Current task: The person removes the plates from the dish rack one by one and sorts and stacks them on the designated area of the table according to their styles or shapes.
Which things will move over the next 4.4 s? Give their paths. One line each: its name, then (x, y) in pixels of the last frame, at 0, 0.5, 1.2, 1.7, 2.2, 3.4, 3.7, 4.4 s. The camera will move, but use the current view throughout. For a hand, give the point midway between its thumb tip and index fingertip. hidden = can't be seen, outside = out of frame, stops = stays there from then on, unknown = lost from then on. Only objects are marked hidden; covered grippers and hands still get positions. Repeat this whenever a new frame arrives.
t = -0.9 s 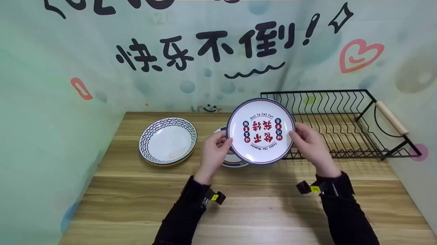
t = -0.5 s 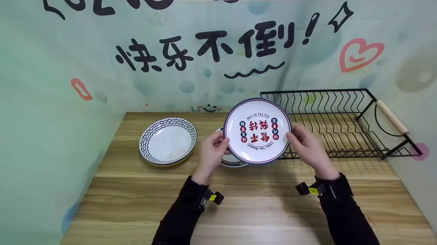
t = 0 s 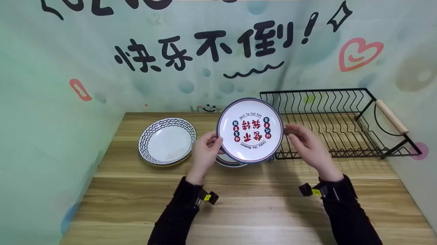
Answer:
white blue-rimmed plate with red Chinese characters: (250, 130) (243, 131) (235, 134) (233, 138) (232, 142) (232, 145) stops
left hand: (221, 131) (214, 132) (208, 135) (208, 137) (209, 140) (210, 145) stops
right hand: (286, 125) (289, 128) (293, 131) (297, 133) (298, 134) (306, 135) (310, 135) (312, 135)

